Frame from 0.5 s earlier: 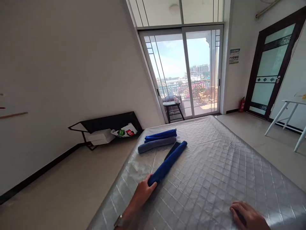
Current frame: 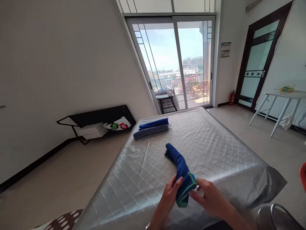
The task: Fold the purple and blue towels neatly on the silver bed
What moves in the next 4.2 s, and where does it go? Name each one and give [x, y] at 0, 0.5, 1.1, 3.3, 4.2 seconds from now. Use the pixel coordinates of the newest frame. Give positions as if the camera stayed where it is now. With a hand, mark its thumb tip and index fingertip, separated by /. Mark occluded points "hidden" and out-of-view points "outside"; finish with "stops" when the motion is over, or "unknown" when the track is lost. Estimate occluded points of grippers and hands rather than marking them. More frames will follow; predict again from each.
blue towel with green trim: [182, 171] [180, 178] [178, 181] [177, 228] [168, 152]
left hand: [181, 177]/[181, 173] [185, 200]/[183, 193] [182, 211]/[182, 201] unknown
right hand: [188, 191]/[189, 193] [182, 196]/[182, 198] [179, 209]/[179, 203] [253, 146]/[251, 143] [217, 151]/[218, 152]

